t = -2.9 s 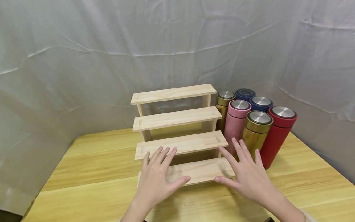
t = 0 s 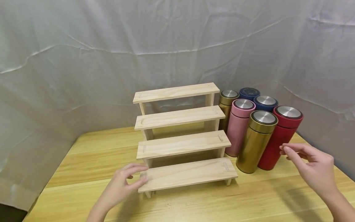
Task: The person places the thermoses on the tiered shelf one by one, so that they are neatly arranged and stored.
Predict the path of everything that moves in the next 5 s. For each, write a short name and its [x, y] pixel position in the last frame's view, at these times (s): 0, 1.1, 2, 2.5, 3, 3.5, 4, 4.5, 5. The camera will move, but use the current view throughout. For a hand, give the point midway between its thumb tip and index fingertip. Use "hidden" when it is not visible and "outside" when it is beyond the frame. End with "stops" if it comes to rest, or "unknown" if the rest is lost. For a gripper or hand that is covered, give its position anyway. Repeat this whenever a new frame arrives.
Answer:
red thermos: [280, 138] [280, 138] [280, 138] [280, 138] [281, 138] [290, 140] [295, 141] [297, 141] [289, 142]
right hand: [285, 147] [296, 136] [279, 141] [275, 145] [278, 145] [287, 146] [292, 147] [294, 149] [287, 152]

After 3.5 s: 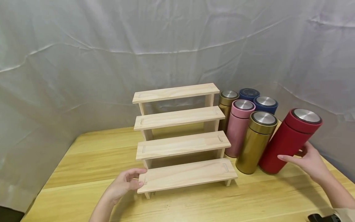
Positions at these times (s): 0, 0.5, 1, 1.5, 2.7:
red thermos: [290, 141] [295, 142] [298, 142] [290, 142] [253, 127]
right hand: [286, 147] [291, 148] [294, 150] [287, 153] [250, 136]

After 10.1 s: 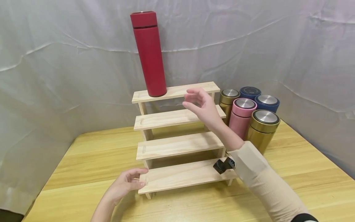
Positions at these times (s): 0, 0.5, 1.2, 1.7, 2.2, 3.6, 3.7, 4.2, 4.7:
right hand: [187, 97] [195, 111] [214, 126] [229, 134] [259, 135] [271, 137] [268, 138] [260, 144] [261, 144]

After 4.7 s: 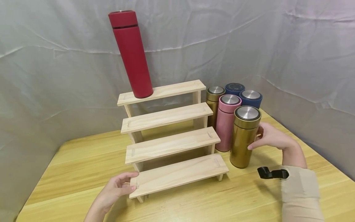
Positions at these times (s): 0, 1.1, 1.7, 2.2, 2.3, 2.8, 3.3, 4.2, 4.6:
gold thermos: [245, 137] [251, 120] [245, 114] [240, 110] [239, 110] [236, 107] [233, 101] [225, 94] [221, 90]
right hand: [247, 139] [255, 122] [249, 113] [243, 110] [242, 110] [239, 106] [235, 101] [228, 93] [224, 89]

